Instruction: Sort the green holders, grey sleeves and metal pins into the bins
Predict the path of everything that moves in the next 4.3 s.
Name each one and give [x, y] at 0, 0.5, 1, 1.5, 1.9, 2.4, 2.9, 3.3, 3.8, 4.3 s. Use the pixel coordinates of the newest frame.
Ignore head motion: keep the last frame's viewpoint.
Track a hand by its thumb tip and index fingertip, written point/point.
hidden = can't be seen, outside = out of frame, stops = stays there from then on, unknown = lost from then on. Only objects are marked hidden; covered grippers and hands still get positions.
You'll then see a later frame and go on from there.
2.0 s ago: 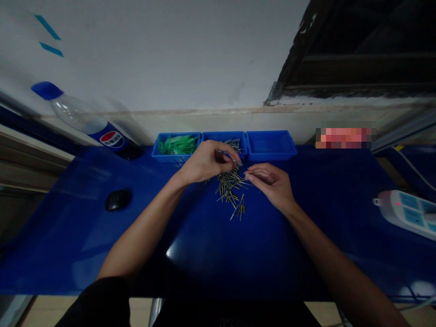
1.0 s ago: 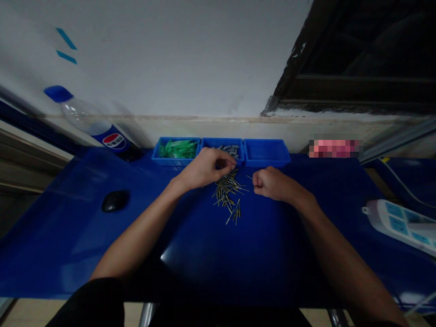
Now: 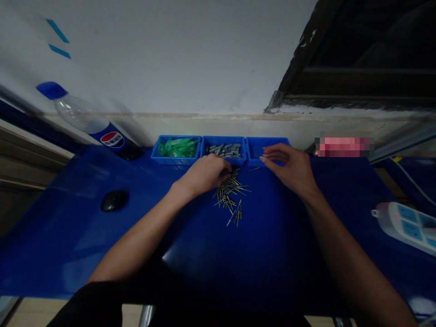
pile of metal pins: [230, 190] [230, 190] [230, 190] [230, 190] [238, 191] [247, 183] [245, 180] [242, 180] [246, 180] [248, 185]
metal pin: [255, 169] [254, 170] [259, 178] [253, 186] hidden hidden hidden hidden hidden hidden
left hand: [228, 175]/[232, 174] [205, 177]/[215, 173] [223, 178]/[230, 177] [227, 182]/[233, 172] [224, 213]/[235, 172] [235, 190]/[241, 175] [225, 194]/[231, 191] [227, 192]/[232, 188] [228, 198]/[230, 195] [236, 184]/[237, 183]
right hand: [261, 158]/[264, 155] [259, 177]/[256, 174] [259, 182]/[258, 181] [259, 168]/[260, 157] [247, 209]/[244, 181] [254, 189]/[255, 180] [235, 219]/[236, 215] [251, 190]/[248, 192] [254, 193]/[251, 192] [252, 189]/[248, 180]

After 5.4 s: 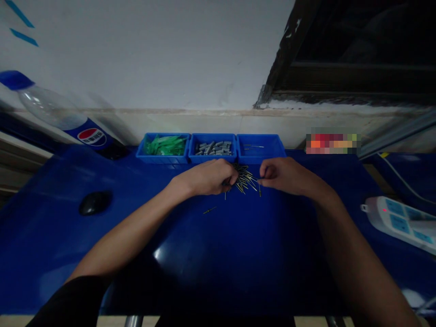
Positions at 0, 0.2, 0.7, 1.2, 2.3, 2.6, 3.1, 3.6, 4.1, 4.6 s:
metal pin: [260, 190] [260, 189] [254, 182] [251, 150] hidden hidden hidden hidden hidden hidden
metal pin: [209, 210] [209, 210] [209, 210] hidden [242, 167] [252, 149] hidden hidden hidden hidden
metal pin: hidden hidden hidden hidden hidden hidden hidden [238, 165] [243, 164] [251, 152]
left hand: [226, 187]/[231, 189] [228, 185]/[232, 186] [238, 183]/[241, 183] [214, 208]/[223, 200] [236, 173]/[234, 171] [209, 183]/[219, 178] [206, 179]/[220, 175] [237, 165]/[231, 164] [230, 173]/[231, 168] [215, 176]/[223, 175]
right hand: [259, 183]/[261, 179] [263, 193]/[262, 187] [255, 185]/[255, 182] [256, 152]/[259, 143] [247, 167]/[249, 164] [257, 152]/[259, 148] [252, 158]/[252, 154] [247, 169]/[244, 163] [247, 163]/[248, 160] [256, 154]/[257, 149]

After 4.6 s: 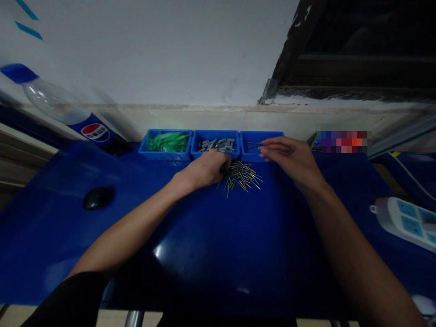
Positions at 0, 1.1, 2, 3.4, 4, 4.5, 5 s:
metal pin: hidden [243, 163] [253, 148] hidden hidden hidden hidden
metal pin: hidden hidden hidden hidden [233, 155] [245, 162] [256, 148]
left hand: [217, 173]/[226, 172] [245, 167]/[242, 154] [217, 172]/[229, 167] [217, 170]/[227, 172] [229, 160]/[238, 156] [235, 164]/[240, 158] [213, 171]/[223, 171]
right hand: [259, 150]/[261, 145] [245, 166]/[244, 162] [257, 153]/[258, 150] [261, 148]/[261, 146] [254, 155]/[253, 154] [253, 158]/[253, 156] [262, 149]/[261, 146]

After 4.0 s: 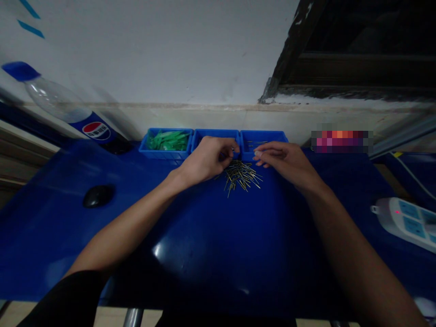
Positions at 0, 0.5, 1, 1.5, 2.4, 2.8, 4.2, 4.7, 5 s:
metal pin: [233, 154] [245, 162] [256, 148] hidden hidden hidden hidden hidden hidden
metal pin: hidden hidden hidden [233, 159] [244, 160] [256, 146] hidden hidden hidden
metal pin: hidden hidden hidden hidden hidden hidden [244, 161] [256, 145] hidden
metal pin: hidden hidden hidden hidden hidden hidden hidden [194, 194] [201, 199]
left hand: [229, 159]/[238, 156] [235, 163]/[240, 158] [213, 170]/[223, 171] [228, 162]/[237, 161] [237, 163]/[241, 157] [216, 175]/[224, 173] [240, 163]/[242, 160] [230, 167]/[236, 166] [202, 194]/[216, 180]
right hand: [254, 154]/[253, 153] [253, 157]/[253, 155] [262, 148]/[262, 145] [255, 155]/[255, 153] [252, 159]/[252, 155] [261, 149]/[263, 143] [249, 160]/[250, 157] [265, 144]/[266, 139] [259, 148]/[260, 145]

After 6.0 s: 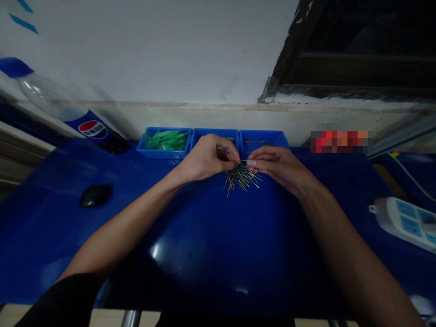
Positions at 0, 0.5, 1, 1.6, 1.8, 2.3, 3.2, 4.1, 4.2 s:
metal pin: [243, 162] [255, 145] hidden hidden hidden hidden hidden hidden hidden
metal pin: hidden hidden hidden hidden [234, 161] [244, 161] [253, 146] hidden hidden
left hand: [235, 163]/[237, 162] [219, 169]/[226, 171] [219, 162]/[225, 163] [220, 164]/[225, 164] [230, 163]/[235, 163] [245, 164]/[241, 165] [222, 164]/[227, 167] [222, 164]/[236, 159] [224, 164]/[239, 158]
right hand: [247, 163]/[249, 161] [261, 145]/[263, 140] [256, 149]/[257, 146] [254, 153]/[254, 150] [250, 157]/[250, 155] [248, 163]/[248, 158] [260, 147]/[261, 141] [255, 152]/[255, 149] [254, 155]/[253, 152]

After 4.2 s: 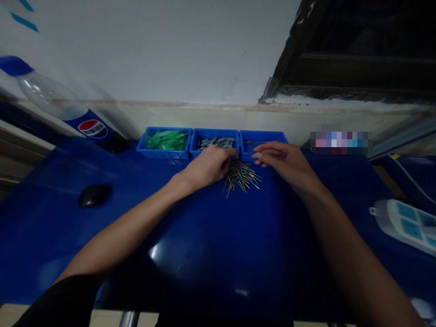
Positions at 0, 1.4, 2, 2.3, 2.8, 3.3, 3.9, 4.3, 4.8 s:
metal pin: hidden hidden [245, 155] [245, 160] [255, 146] hidden hidden hidden hidden
metal pin: hidden hidden hidden hidden hidden [235, 163] [249, 158] [255, 146] hidden
left hand: [224, 164]/[239, 159] [225, 168]/[230, 171] [238, 157]/[242, 155] [242, 160]/[244, 156] [211, 184]/[224, 174] [227, 167]/[237, 164] [247, 159]/[239, 159] unknown
right hand: [254, 155]/[253, 152] [258, 149]/[260, 146] [250, 158]/[250, 154] [250, 161]/[249, 157] [260, 148]/[262, 141] [255, 153]/[256, 148] [252, 155]/[253, 153] [262, 147]/[262, 142] [258, 149]/[259, 146]

